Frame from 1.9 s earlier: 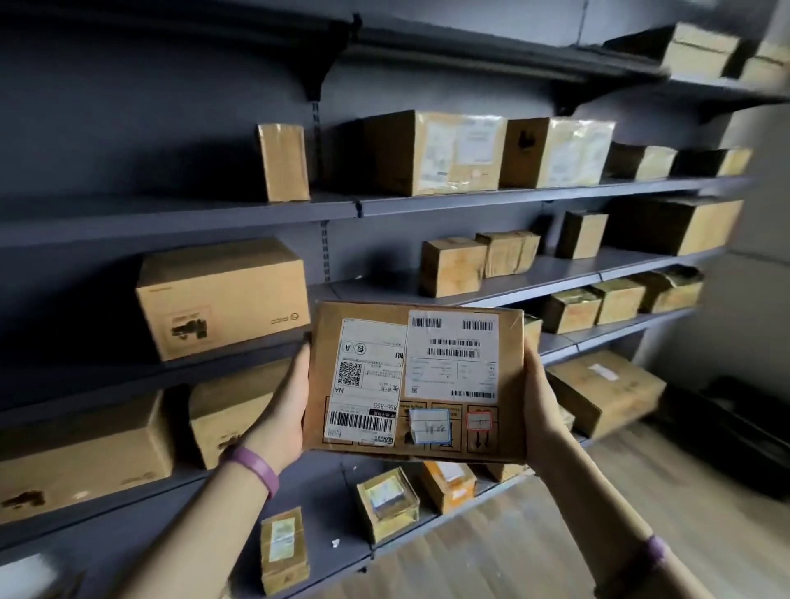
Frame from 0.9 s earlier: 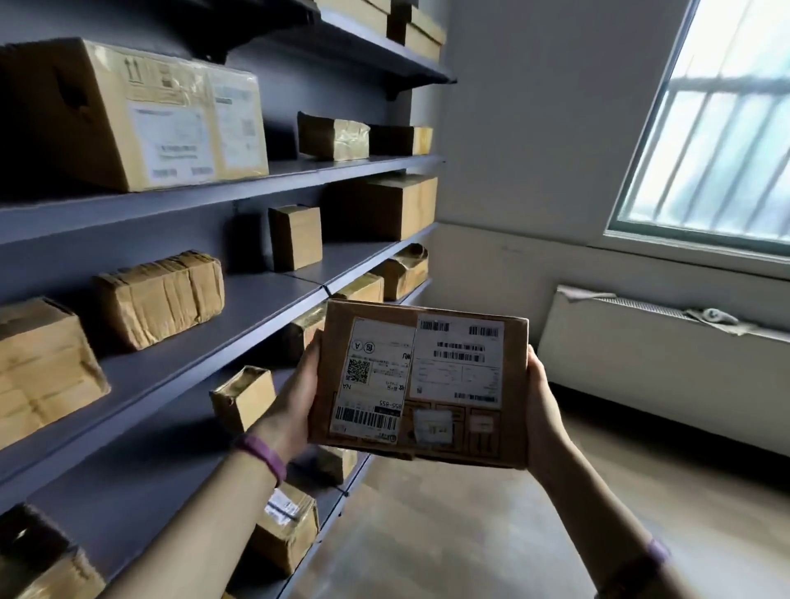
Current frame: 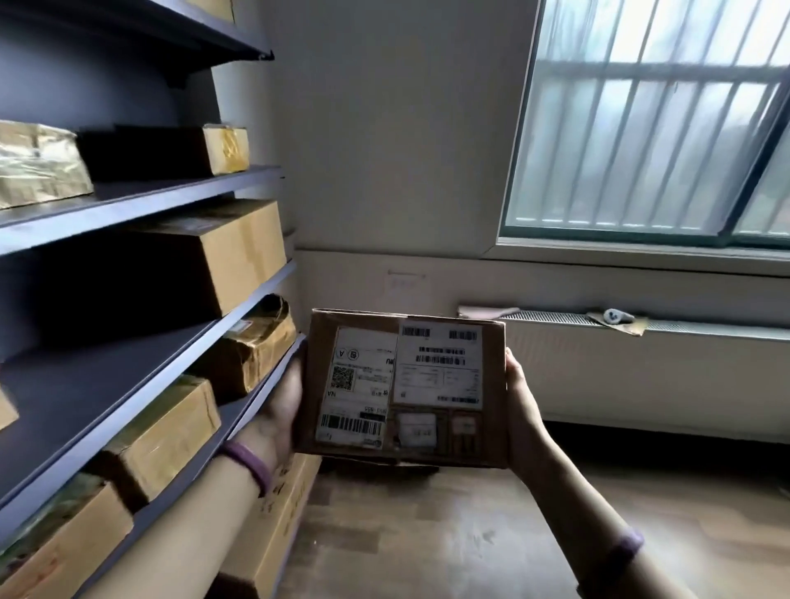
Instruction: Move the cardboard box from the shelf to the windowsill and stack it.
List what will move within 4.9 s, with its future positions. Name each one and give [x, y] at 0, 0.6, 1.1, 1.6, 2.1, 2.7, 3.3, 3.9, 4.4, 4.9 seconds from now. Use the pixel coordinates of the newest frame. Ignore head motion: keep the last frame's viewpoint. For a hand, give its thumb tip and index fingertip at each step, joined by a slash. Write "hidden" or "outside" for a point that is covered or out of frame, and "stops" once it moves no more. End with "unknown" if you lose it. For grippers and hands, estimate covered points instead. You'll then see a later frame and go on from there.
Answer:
PICO cardboard box with shipping labels: [402, 389] [410, 279] [406, 254] [421, 285] [426, 325] [429, 326] [424, 294] hidden hidden hidden
left hand: [304, 345]/[346, 369] [358, 265]/[383, 283] [381, 244]/[388, 259] [402, 281]/[404, 293] [408, 322]/[412, 334] [411, 324]/[411, 335] [383, 278]/[386, 279] [295, 240]/[297, 242] [154, 346]/[119, 366] unknown
right hand: [491, 346]/[457, 350] [463, 262]/[446, 271] [446, 245]/[431, 257] [443, 286]/[440, 292] [437, 331]/[449, 328] [436, 334]/[442, 329] [390, 288]/[389, 288] [300, 248]/[288, 243] [184, 337]/[131, 330] unknown

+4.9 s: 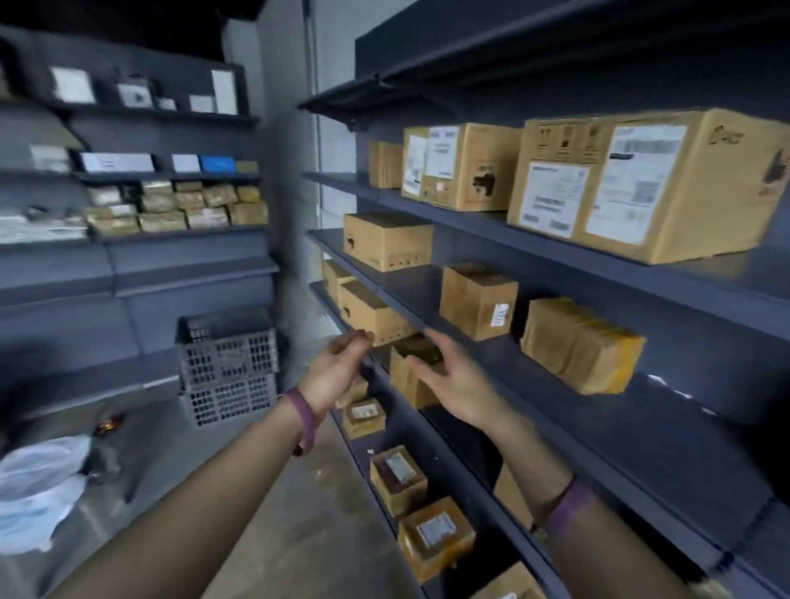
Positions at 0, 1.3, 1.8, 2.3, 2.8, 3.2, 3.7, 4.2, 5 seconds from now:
PICO cardboard box with labels and red sticker: [388, 241] [388, 241] [388, 241] [379, 243] [353, 241] [341, 237] [324, 239] [315, 225] [296, 240]
left hand: [369, 333]/[373, 333] [277, 224]/[280, 229] [320, 204]/[323, 208] [358, 214]/[359, 217] [333, 210]/[337, 212] [315, 214]/[322, 217] [295, 201]/[310, 212] [279, 207]/[294, 211] [266, 244]/[275, 231]
right hand: [411, 358]/[418, 333] [290, 227]/[299, 222] [336, 212]/[344, 205] [386, 225]/[393, 232] [355, 224]/[353, 229] [321, 241]/[336, 240] [313, 240]/[325, 231] [295, 215]/[315, 225] [262, 242]/[278, 228]

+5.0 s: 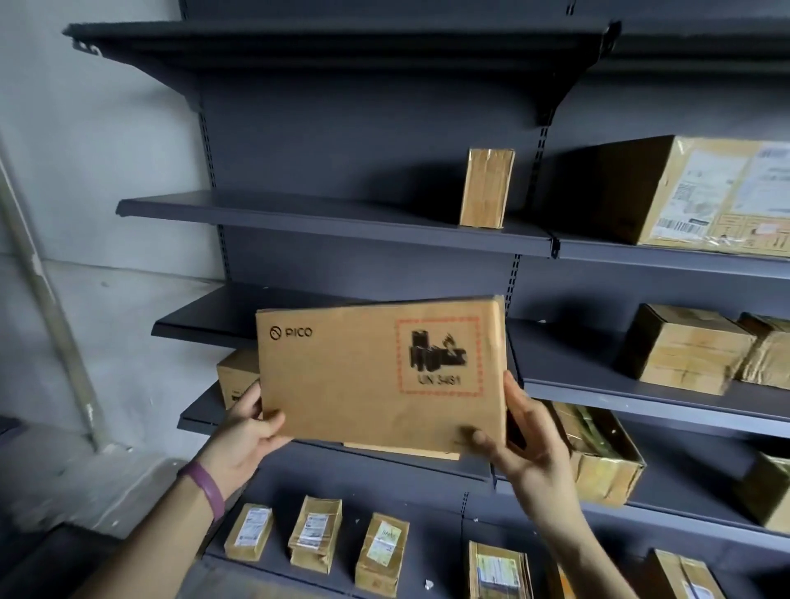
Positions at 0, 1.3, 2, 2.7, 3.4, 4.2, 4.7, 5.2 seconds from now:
PICO cardboard box with labels and red sticker: [383, 375] [419, 413] [439, 426] outside outside outside hidden hidden
left hand: [286, 421]/[290, 377] [310, 427]/[321, 398] [383, 429]/[375, 399] [690, 517]/[639, 453] outside outside outside outside
right hand: [472, 441]/[495, 383] [553, 416]/[532, 401] [525, 416]/[523, 390] outside unknown

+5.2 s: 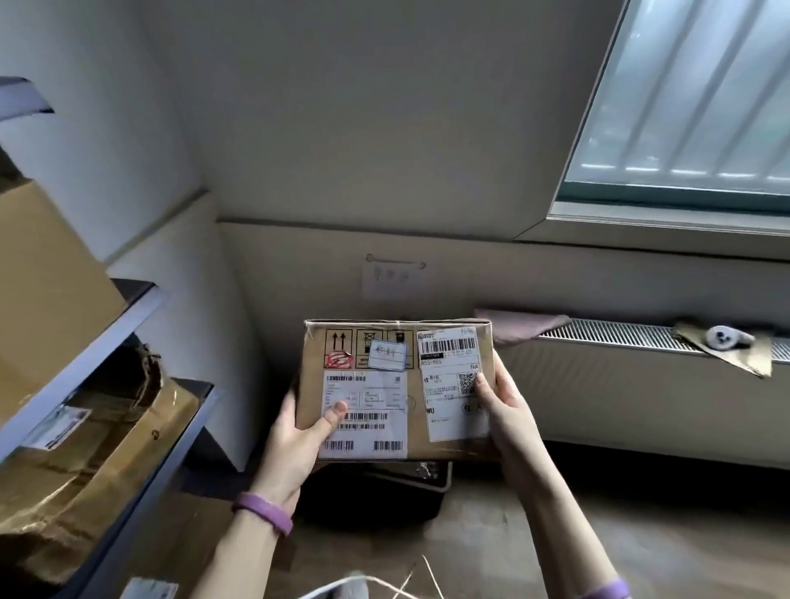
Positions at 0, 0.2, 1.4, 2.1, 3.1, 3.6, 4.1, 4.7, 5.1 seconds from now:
PICO cardboard box with labels and red sticker: [396, 390] [396, 321] [436, 262] [433, 248] hidden hidden hidden hidden hidden
left hand: [346, 406]/[327, 378] [361, 337]/[349, 323] [418, 261]/[404, 267] [358, 235]/[354, 238] outside unknown
right hand: [471, 372]/[475, 340] [447, 328]/[462, 299] [461, 275]/[471, 266] [396, 233]/[397, 222] outside unknown

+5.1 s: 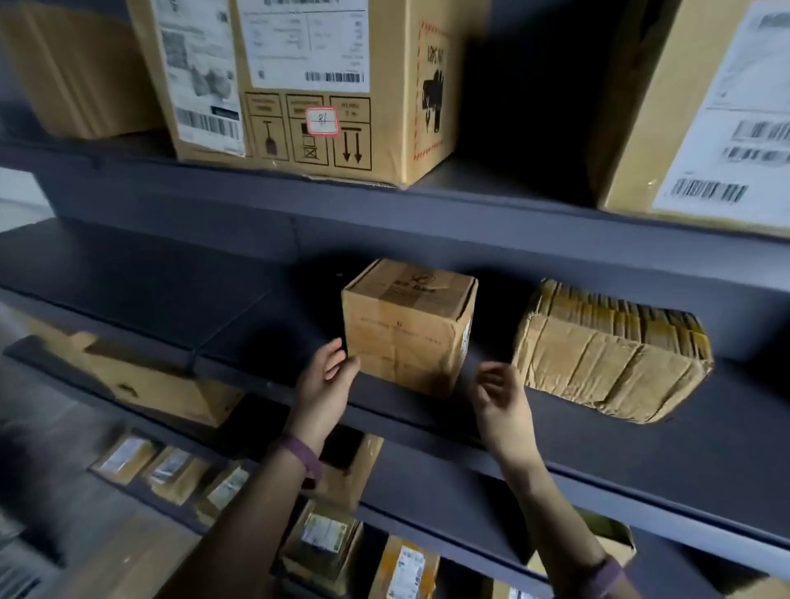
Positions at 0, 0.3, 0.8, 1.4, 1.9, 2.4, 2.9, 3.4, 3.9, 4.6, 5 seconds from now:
small cardboard box with tree logo: [409, 325] [412, 325] [387, 315] [425, 322] [436, 314] [402, 340] [380, 325] [375, 330] stops
crumpled box with yellow tape: [611, 351] [611, 351] [611, 351] [611, 351] [611, 351] [611, 351] [611, 351] [611, 351] [602, 351] [605, 377] [683, 383]
left hand: [356, 356]/[346, 337] [362, 346]/[363, 332] [343, 336]/[350, 312] [358, 330]/[365, 318] [341, 340]/[345, 330] [333, 312]/[351, 316] [310, 287]/[349, 304] [345, 274]/[352, 254] [541, 322]/[522, 288] [538, 336]/[522, 315] [622, 366]/[642, 343]
right hand: [472, 389]/[475, 378] [463, 402]/[463, 360] [367, 369]/[382, 333] [461, 360]/[458, 351] [456, 376]/[461, 367] [463, 356]/[456, 337] [438, 322]/[445, 309] [470, 321]/[469, 305] [705, 362]/[723, 342] [687, 454]/[721, 388] outside/[778, 373]

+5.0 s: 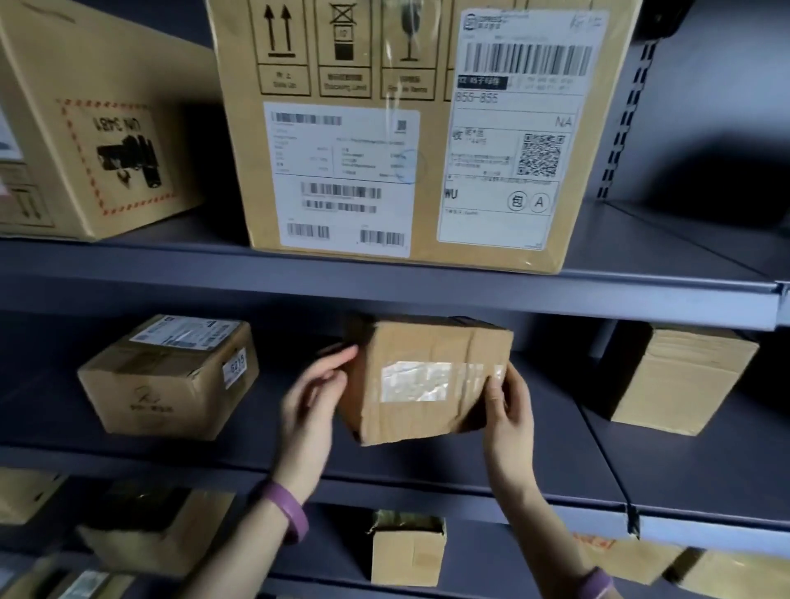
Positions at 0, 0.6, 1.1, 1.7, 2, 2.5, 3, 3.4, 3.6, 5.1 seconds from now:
crumpled box with yellow tape: [426, 378] [418, 366] [412, 398] [413, 372] [409, 363] [385, 387] stops
small tall plain cardboard box: [676, 377] [676, 377] [676, 377] [676, 377] [676, 377] [676, 377] [676, 377] [676, 377] [676, 377] [708, 416]
left hand: [342, 373]/[357, 351] [340, 378]/[348, 344] [327, 356]/[307, 360] [343, 385]/[333, 358] [338, 407]/[336, 378] [309, 403]/[318, 364] [504, 401]/[527, 374] [630, 413]/[608, 370] [652, 424]/[618, 373] [771, 469]/[789, 466]
right hand: [492, 377]/[489, 358] [495, 370]/[484, 356] [503, 368]/[479, 364] [478, 398]/[480, 374] [466, 424]/[475, 405] [473, 440]/[474, 407] [630, 446]/[630, 412] [708, 436]/[713, 407] [702, 445]/[702, 397] [782, 452]/[767, 444]

